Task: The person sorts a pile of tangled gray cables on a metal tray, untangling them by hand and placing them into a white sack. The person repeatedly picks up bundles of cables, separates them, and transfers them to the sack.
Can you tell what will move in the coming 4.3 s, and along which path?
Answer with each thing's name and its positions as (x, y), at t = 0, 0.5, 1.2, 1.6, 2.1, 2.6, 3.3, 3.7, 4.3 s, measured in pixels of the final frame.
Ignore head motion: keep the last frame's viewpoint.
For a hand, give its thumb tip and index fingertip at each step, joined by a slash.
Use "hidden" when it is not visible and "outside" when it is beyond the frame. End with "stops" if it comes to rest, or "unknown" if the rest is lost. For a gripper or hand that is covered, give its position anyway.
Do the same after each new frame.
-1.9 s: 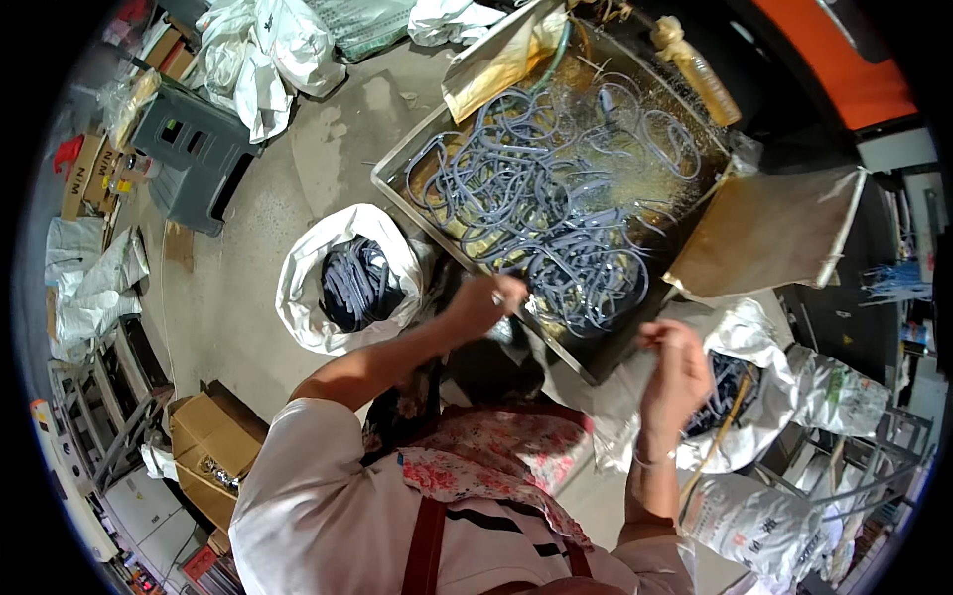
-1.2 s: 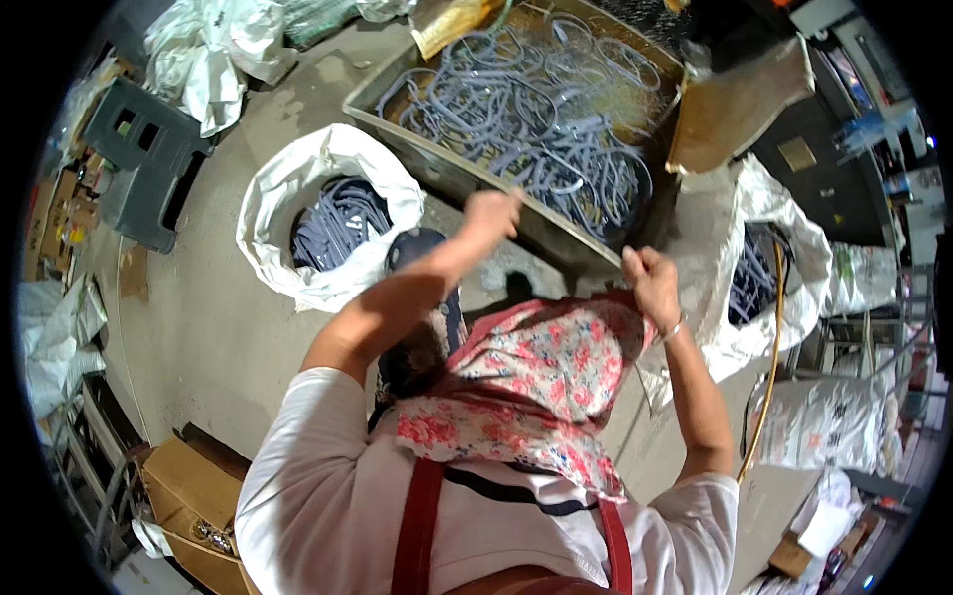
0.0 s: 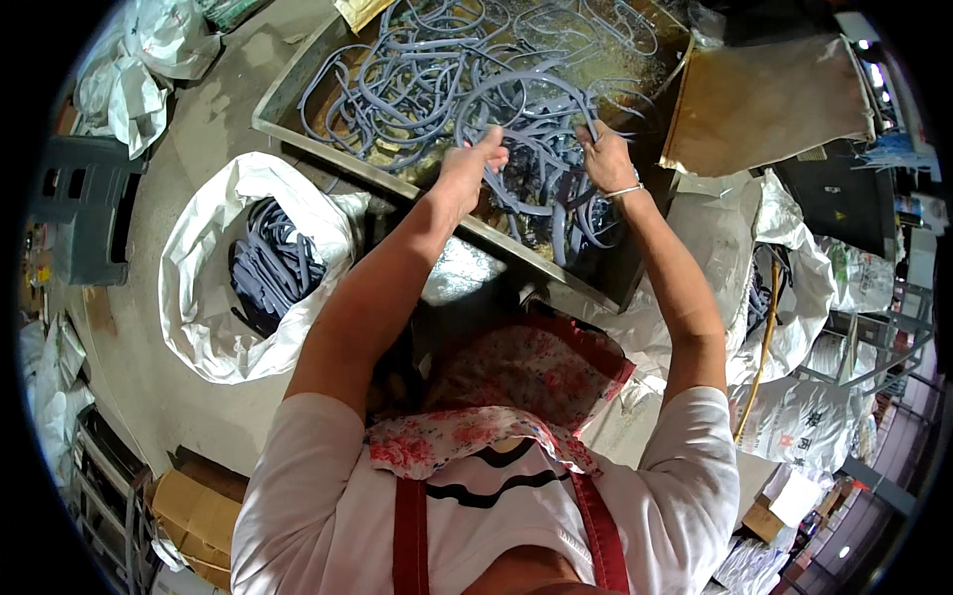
bundle of gray cables: (521, 126) (457, 88) (427, 91) (418, 66) (485, 97) (395, 82) (473, 120) (396, 112) (477, 120)
left hand: (496, 126)/(498, 144) (407, 91)/(424, 114) (441, 75)/(448, 91) (474, 96)/(467, 101) (508, 117)/(487, 117) (433, 81)/(435, 81) (487, 122)/(477, 114) (438, 91)/(431, 81) (540, 137)/(532, 141)
right hand: (575, 136)/(585, 130) (623, 141)/(630, 147) (539, 232)/(558, 237) (598, 186)/(618, 206) (615, 86)/(608, 111) (526, 202)/(540, 206) (493, 140)/(493, 141) (526, 160)/(547, 172) (573, 159)/(576, 148)

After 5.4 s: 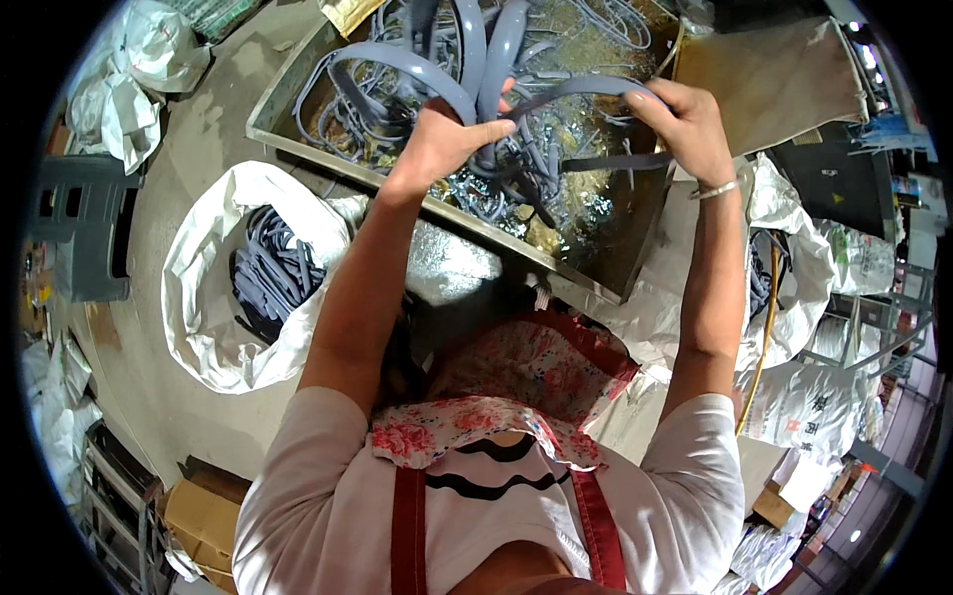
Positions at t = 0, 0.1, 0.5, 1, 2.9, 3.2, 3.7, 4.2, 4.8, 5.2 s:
bundle of gray cables: (447, 82) (469, 86) (412, 96) (385, 90) (451, 96) (439, 107) (418, 94) (371, 75) (450, 128) (461, 59)
left hand: (510, 122)/(508, 90) (522, 124)/(519, 92) (414, 65)/(437, 67) (437, 81)/(433, 84) (474, 93)/(477, 88) (445, 79)/(453, 83) (441, 70)/(445, 70) (414, 69)/(414, 66) (452, 167)/(453, 164) (462, 101)/(460, 96)
right hand: (627, 99)/(640, 113) (599, 84)/(614, 100) (547, 130)/(547, 132) (539, 109)/(536, 123) (504, 91)/(500, 87) (498, 134)/(489, 97) (488, 187)/(495, 180) (598, 166)/(625, 127) (551, 211)/(558, 195) (562, 185)/(566, 177)

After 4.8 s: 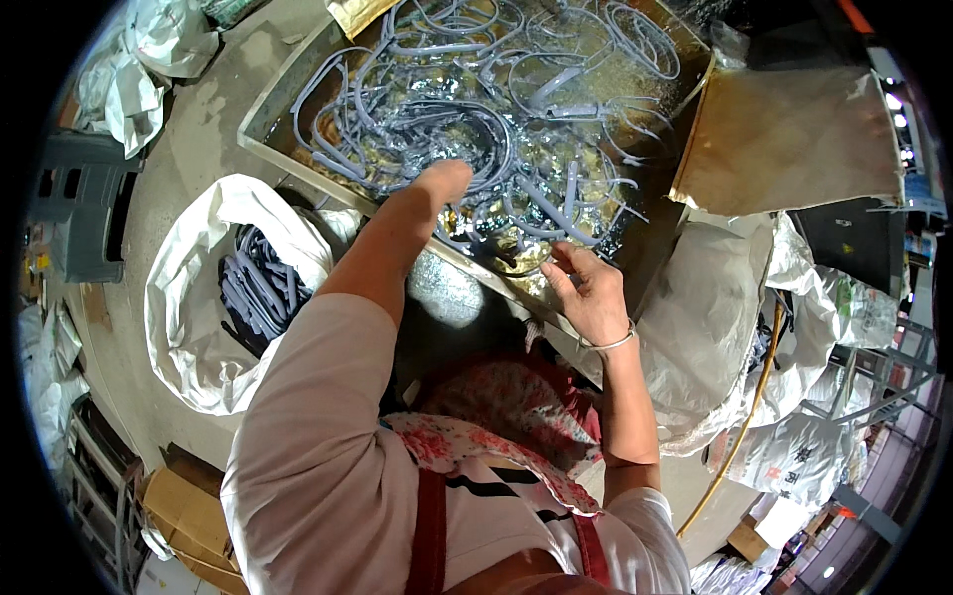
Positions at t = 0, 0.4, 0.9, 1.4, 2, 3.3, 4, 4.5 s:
bundle of gray cables: (454, 146) (470, 75) (461, 78) (483, 104) (473, 121) (514, 165) (486, 195) (505, 192)
left hand: (452, 189)/(454, 186) (466, 123)/(465, 116) (433, 74)/(452, 78) (434, 91)/(458, 90) (451, 90)/(474, 90) (535, 216)/(544, 176) (462, 101)/(502, 109) (437, 152)/(496, 160)
right hand: (548, 268)/(558, 248) (565, 235)/(571, 224) (501, 150)/(544, 133) (581, 171)/(586, 182) (626, 164)/(621, 167) (566, 140)/(551, 132) (519, 294)/(507, 282) (544, 199)/(527, 177)

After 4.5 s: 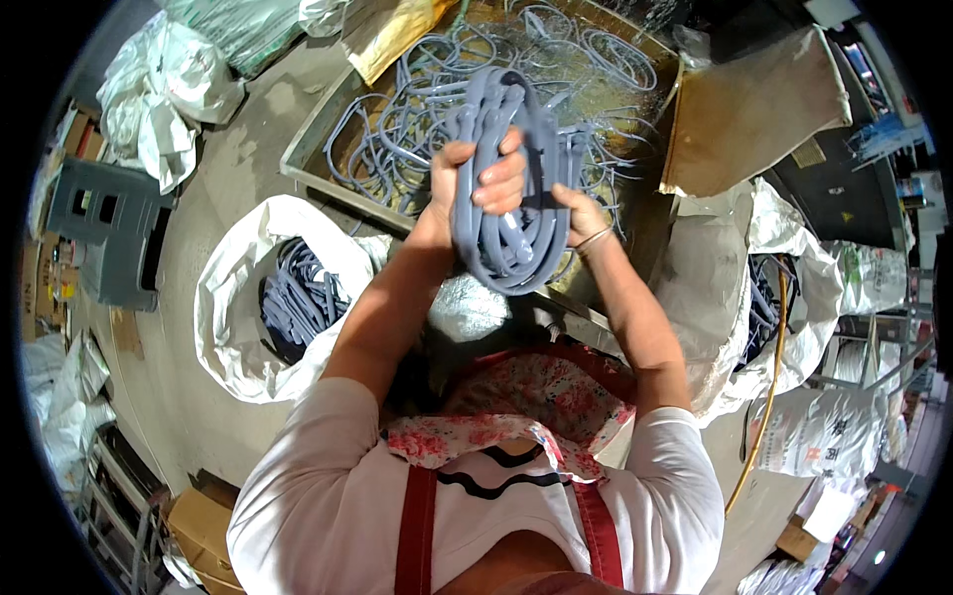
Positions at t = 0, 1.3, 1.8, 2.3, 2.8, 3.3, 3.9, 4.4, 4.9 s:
bundle of gray cables: (511, 181) (501, 177) (328, 182) (300, 299) (287, 303) hidden hidden hidden hidden
bundle of gray cables: hidden hidden hidden hidden hidden hidden hidden (517, 140) (449, 105)
left hand: (460, 141)/(499, 146) (409, 136)/(407, 131) (236, 324)/(194, 331) (246, 364)/(228, 345) (220, 358)/(212, 353) (361, 193)/(362, 181) (512, 174)/(502, 178) (503, 156)/(498, 160) (490, 137)/(491, 134)
right hand: (544, 191)/(529, 180) (539, 184)/(550, 183) (378, 173)/(391, 173) (296, 276)/(306, 258) (281, 327)/(292, 303) (533, 233)/(540, 227) (602, 204)/(611, 203) (575, 177)/(582, 172) (589, 186)/(607, 185)

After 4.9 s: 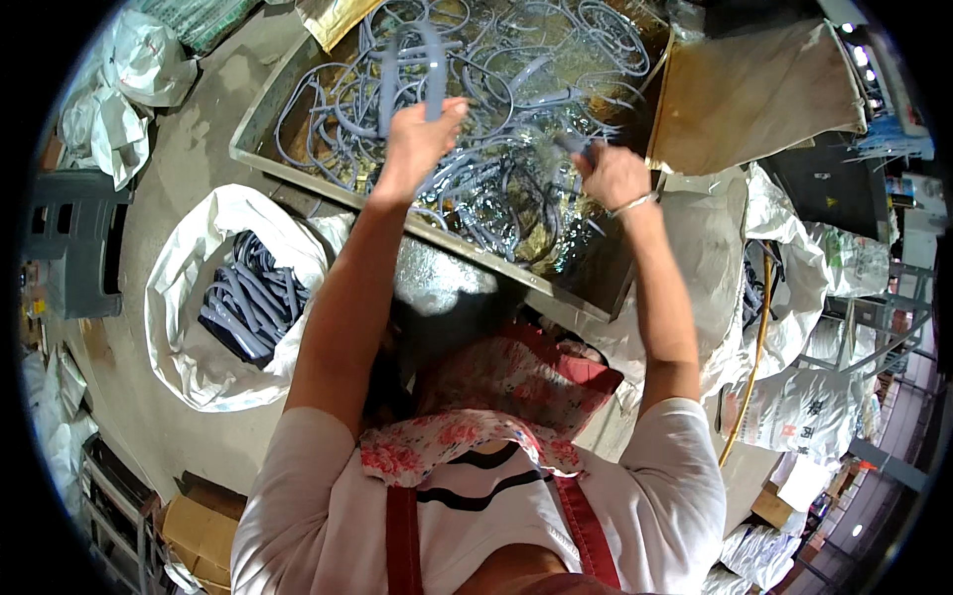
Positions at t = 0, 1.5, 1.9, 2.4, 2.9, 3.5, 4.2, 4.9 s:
bundle of gray cables: (414, 71) (476, 88) (389, 82) (492, 110) (343, 92) (447, 99) (430, 89) (481, 106)
left hand: (462, 108)/(462, 104) (466, 113)/(460, 121) (426, 97)/(425, 96) (497, 142)/(485, 123) (376, 78)/(375, 77) (445, 120)/(438, 113) (484, 137)/(453, 106) (484, 147)/(470, 94)
right hand: (573, 161)/(592, 160) (562, 106)/(570, 91) (551, 182)/(555, 177) (549, 109)/(561, 81) (525, 166)/(525, 175) (540, 92)/(552, 78) (574, 106)/(576, 89) (535, 80)/(514, 56)

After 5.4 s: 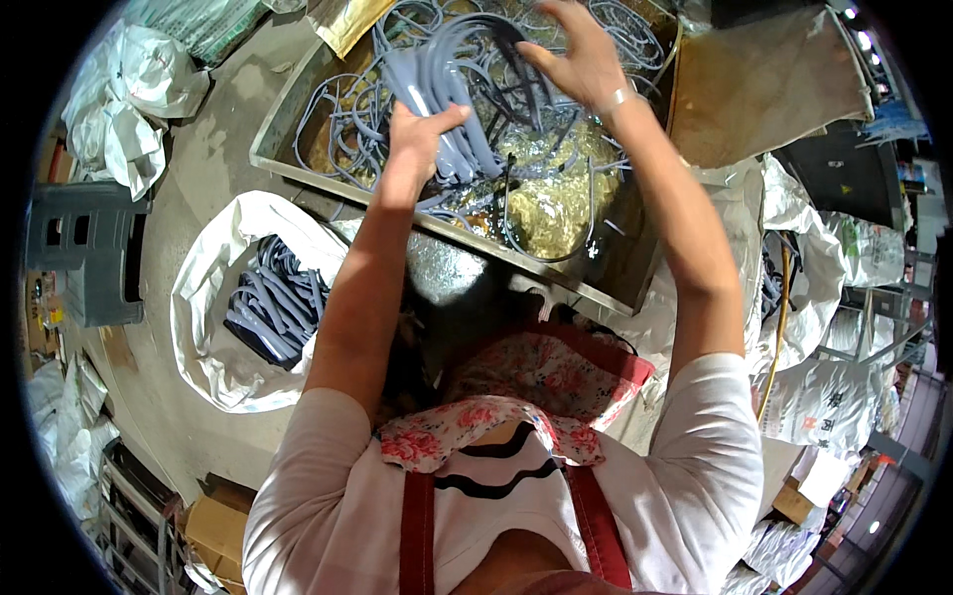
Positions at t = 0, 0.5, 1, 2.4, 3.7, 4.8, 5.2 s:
bundle of gray cables: (454, 92) (426, 96) (386, 110) (468, 121) (440, 99) (454, 110) (502, 131)
left hand: (470, 108)/(452, 87) (417, 86)/(407, 83) (366, 95)/(354, 86) (472, 113)/(472, 109) (363, 83)/(376, 80) (366, 78)/(384, 85) (423, 101)/(440, 119)
right hand: (526, 51)/(541, 25) (499, 152)/(507, 142) (572, 159)/(554, 170) (515, 66)/(515, 32) (780, 552)/(780, 575) (699, 113)/(692, 100) (573, 87)/(568, 84)

